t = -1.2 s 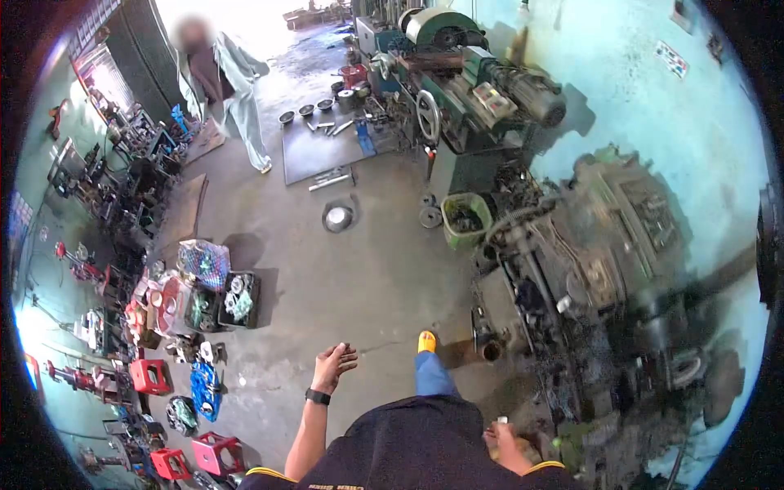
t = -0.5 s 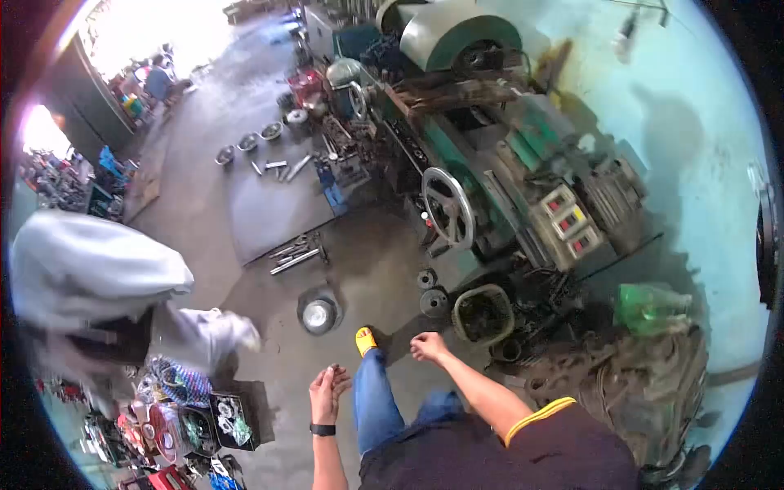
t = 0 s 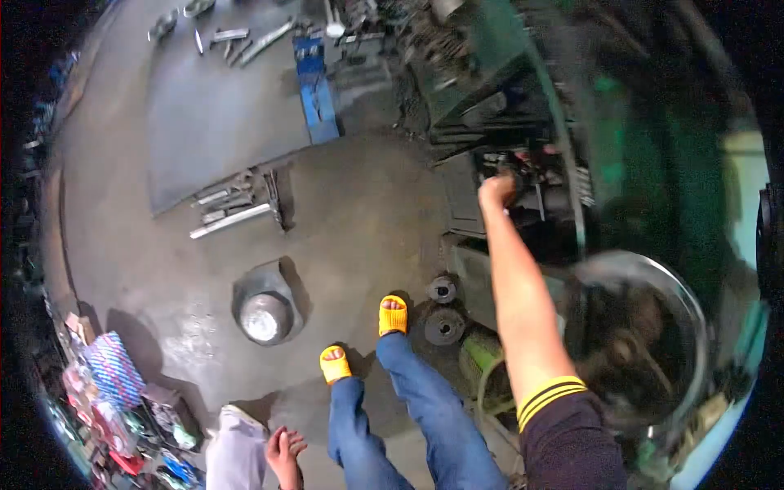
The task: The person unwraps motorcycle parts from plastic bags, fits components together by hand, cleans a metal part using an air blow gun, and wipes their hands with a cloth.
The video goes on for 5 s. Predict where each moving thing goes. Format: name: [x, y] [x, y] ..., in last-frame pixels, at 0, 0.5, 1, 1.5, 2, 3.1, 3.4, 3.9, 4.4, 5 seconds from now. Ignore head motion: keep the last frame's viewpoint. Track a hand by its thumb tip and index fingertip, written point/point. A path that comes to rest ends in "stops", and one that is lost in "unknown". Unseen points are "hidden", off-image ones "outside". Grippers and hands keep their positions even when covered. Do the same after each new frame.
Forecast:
dirty beige cloth rag: hidden [508, 161] outside hidden hidden hidden hidden hidden hidden hidden
left hand: [286, 436]/[287, 429] [293, 477]/[294, 472] unknown
right hand: [494, 176]/[492, 181] [508, 162]/[516, 175] unknown

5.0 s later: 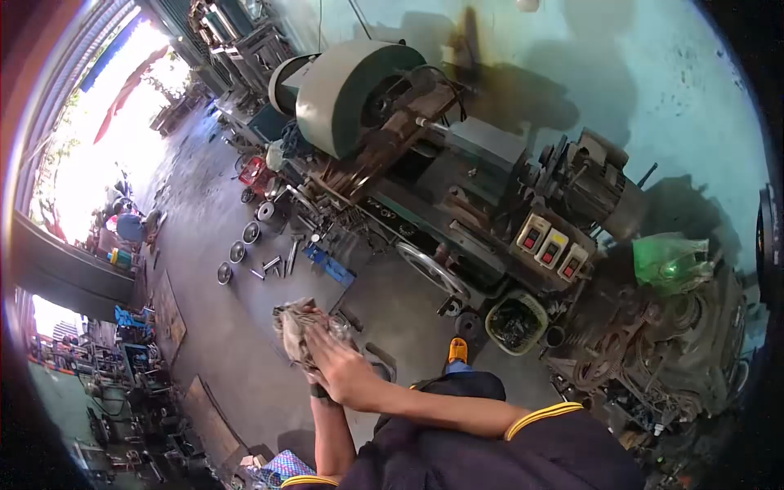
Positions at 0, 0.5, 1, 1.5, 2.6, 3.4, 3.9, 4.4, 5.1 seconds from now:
dirty beige cloth rag: [306, 331] [336, 308] [373, 300] hidden hidden hidden hidden hidden hidden
left hand: [281, 320]/[297, 306] [300, 301]/[321, 292] [364, 321]/[370, 317] [365, 406]/[368, 406] [489, 385]/[507, 381] outside unknown
right hand: [313, 364]/[310, 335] [339, 314]/[348, 287] [376, 292]/[385, 286] [392, 255]/[396, 253] outside outside outside unknown

